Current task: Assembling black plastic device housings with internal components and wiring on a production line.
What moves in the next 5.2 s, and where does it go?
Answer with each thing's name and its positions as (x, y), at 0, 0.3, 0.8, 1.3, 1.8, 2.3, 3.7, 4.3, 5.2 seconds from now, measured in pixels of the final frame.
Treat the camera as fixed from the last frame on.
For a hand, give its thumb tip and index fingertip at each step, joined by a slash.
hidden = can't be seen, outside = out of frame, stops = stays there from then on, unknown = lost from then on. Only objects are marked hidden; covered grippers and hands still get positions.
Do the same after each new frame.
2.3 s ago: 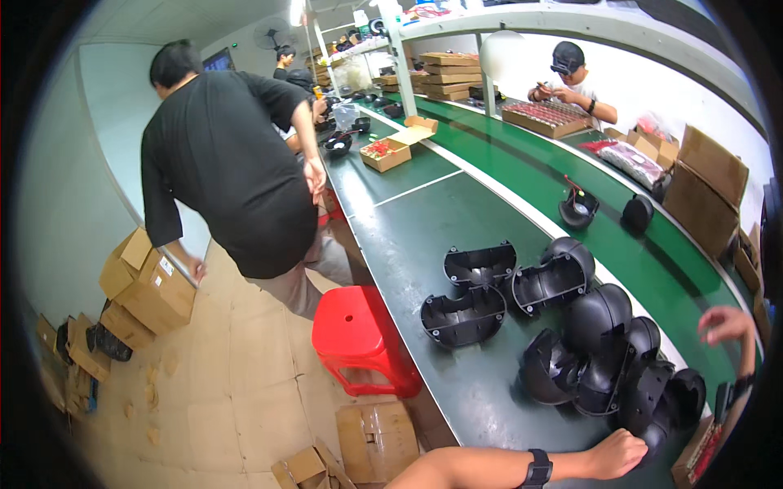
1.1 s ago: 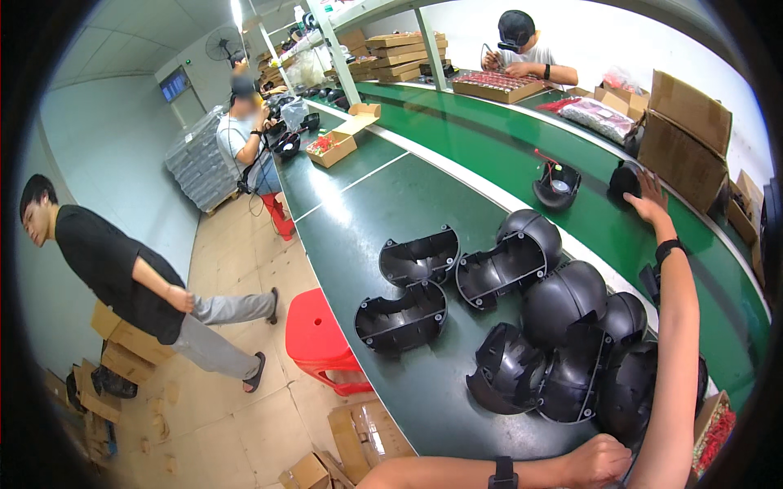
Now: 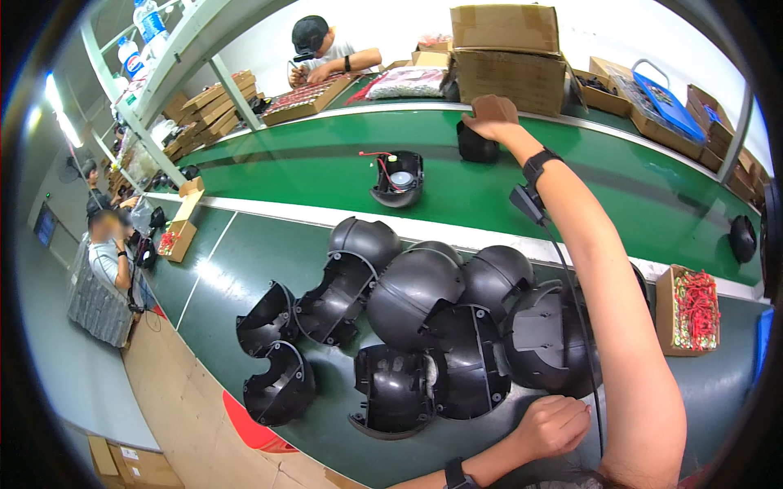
black plastic dome shell: (478, 141) (499, 157) (473, 254) (433, 375) stops
black housing half with speaker and wires: (398, 180) (398, 180) (398, 180) (450, 178) (497, 164) (623, 321) (522, 409) (525, 386) (512, 412)
left hand: (587, 409)/(577, 420) (592, 410)/(581, 420) (593, 405)/(583, 415) (599, 400)/(588, 409) (595, 383)/(585, 384) (593, 395)/(598, 352) outside/(564, 468) (559, 475)/(564, 464) (554, 476)/(579, 461)
right hand: (463, 128)/(476, 113) (475, 134)/(498, 108) (504, 258)/(438, 233) (430, 202)/(434, 181) (501, 210)/(517, 189) (604, 469)/(610, 454) (582, 488)/(585, 483) outside (584, 466)/(594, 462)

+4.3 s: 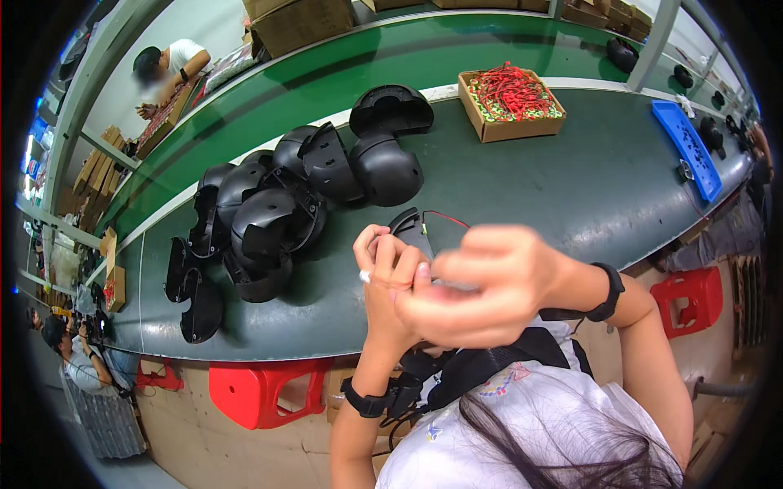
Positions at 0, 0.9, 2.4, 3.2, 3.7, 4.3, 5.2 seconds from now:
black housing half with speaker and wires: (414, 244) (422, 268) (386, 291) (429, 262) (447, 261) (461, 266) (464, 280)
black plastic dome shell: (391, 111) (391, 111) (392, 110) (477, 298) (500, 269) (505, 272) (508, 275)
left hand: (428, 272)/(424, 258) (418, 271)/(434, 247) (371, 295)/(385, 273) (424, 261)/(440, 242) (437, 262)/(449, 242) (461, 269)/(471, 250) (463, 281)/(473, 262)
right hand: (453, 311)/(435, 298) (438, 248)/(440, 236) (398, 104)/(387, 82) (478, 289)/(459, 217) (479, 225)/(479, 190) (480, 193)/(470, 206) (469, 212)/(437, 234)

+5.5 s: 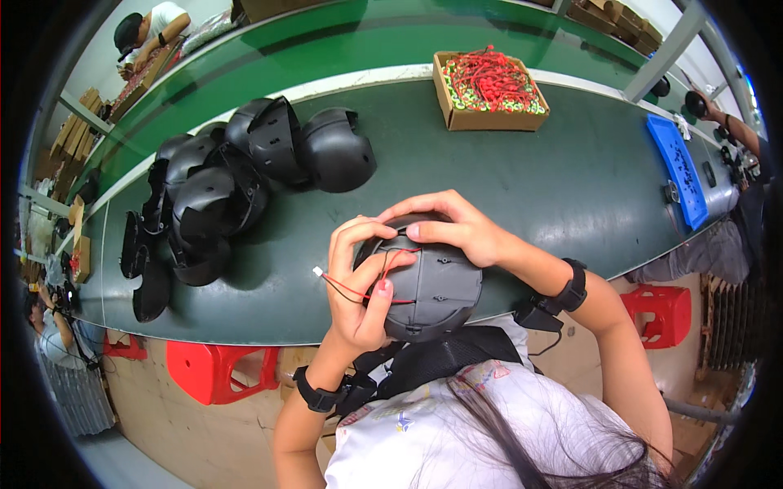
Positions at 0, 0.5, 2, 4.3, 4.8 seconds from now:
black housing half with speaker and wires: (391, 279) (477, 179) (570, 36) stops
black plastic dome shell: (447, 276) (519, 200) (580, 41) stops
left hand: (393, 286)/(405, 254) (367, 332)/(347, 286) outside/(534, 452) unknown
right hand: (406, 231)/(382, 223) (546, 137)/(518, 123) (593, 151)/(600, 136) (610, 219)/(618, 212) (609, 221)/(618, 214)

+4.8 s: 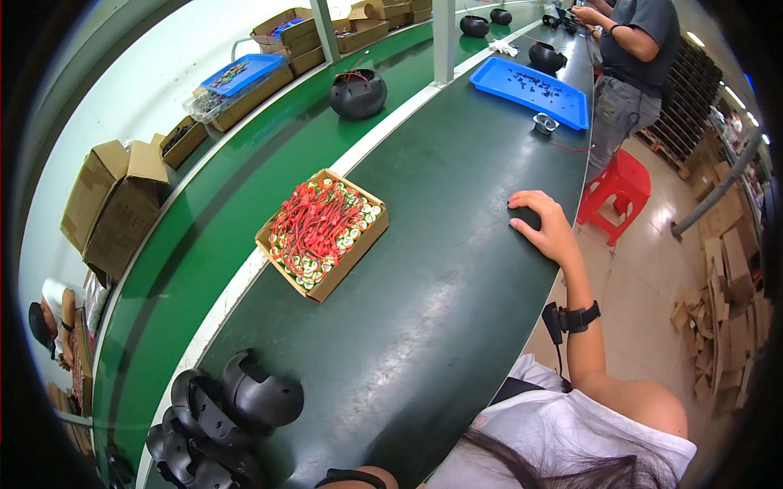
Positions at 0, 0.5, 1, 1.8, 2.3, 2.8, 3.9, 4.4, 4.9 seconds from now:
black housing half with speaker and wires: (120, 467) (120, 467) (120, 467) (120, 467) (120, 467) (122, 454) hidden (389, 469) (404, 414)
right hand: (516, 221)/(518, 208) (518, 215)/(518, 200) (534, 198)/(529, 185) (513, 168)/(502, 150) (413, 478)/(374, 474) (442, 441)/(415, 449) (410, 481)/(374, 475) (417, 454)/(397, 446) (437, 380)/(436, 373)

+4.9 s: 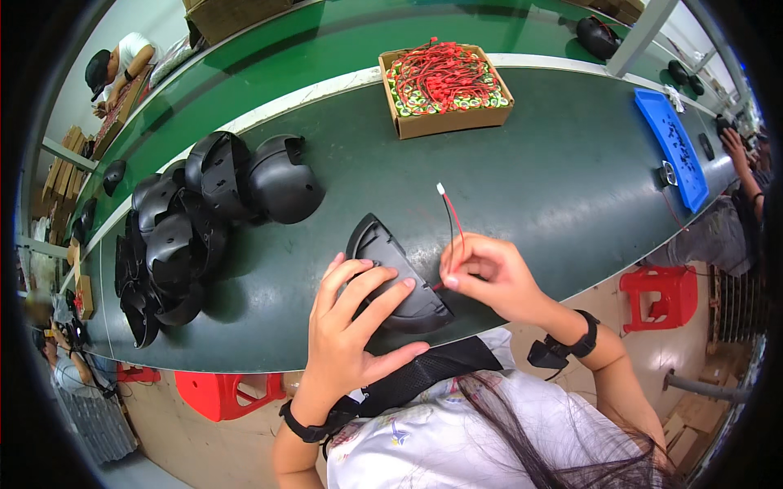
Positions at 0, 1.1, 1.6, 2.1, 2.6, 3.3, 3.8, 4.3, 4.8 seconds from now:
black housing half with speaker and wires: (394, 279) (401, 283) (395, 283) (393, 282) (391, 281) (378, 303) (389, 318) (389, 312) (406, 327)
green battery with red wire: hidden hidden hidden (448, 49) (488, 11) (414, 267) (421, 278) (418, 273) (435, 293)
left hand: (419, 338)/(410, 283) (407, 305)/(424, 279) (350, 295)/(384, 272) unknown
right hand: (446, 272)/(449, 265) (497, 56)/(491, 48) (469, 60)/(463, 55) (445, 52)/(448, 49) (501, 7)/(494, 3) (455, 283)/(445, 275) (451, 293)/(440, 281) (448, 283)/(436, 277) (441, 297)/(411, 262)

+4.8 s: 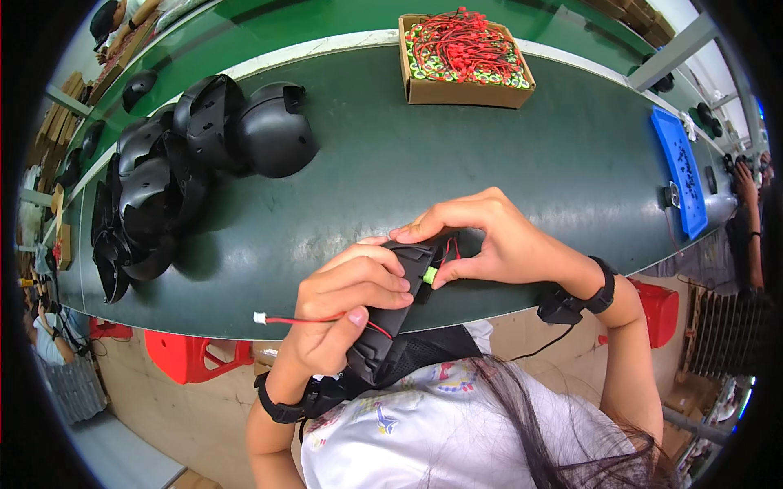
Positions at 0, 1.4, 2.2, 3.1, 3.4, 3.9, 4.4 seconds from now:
black housing half with speaker and wires: (391, 308) (398, 305) (363, 311) (248, 276) (269, 263) (312, 273) (308, 273)
green battery with red wire: (429, 275) (435, 268) (394, 260) (254, 232) (283, 219) hidden hidden
black plastic dome shell: (276, 131) (276, 131) (276, 131) (358, 143) (344, 236) (366, 266) (361, 264)
left hand: (374, 317)/(401, 300) (395, 320)/(422, 286) (345, 317)/(377, 285) (222, 276)/(249, 247) (250, 261)/(278, 235) (290, 269)/(322, 242) (296, 285)/(328, 250)
right hand: (435, 280)/(408, 236) (436, 288)/(410, 252) (395, 273)/(363, 252) (348, 163)/(362, 92) (396, 299)/(340, 253) (400, 328)/(345, 192) (400, 331)/(336, 191)

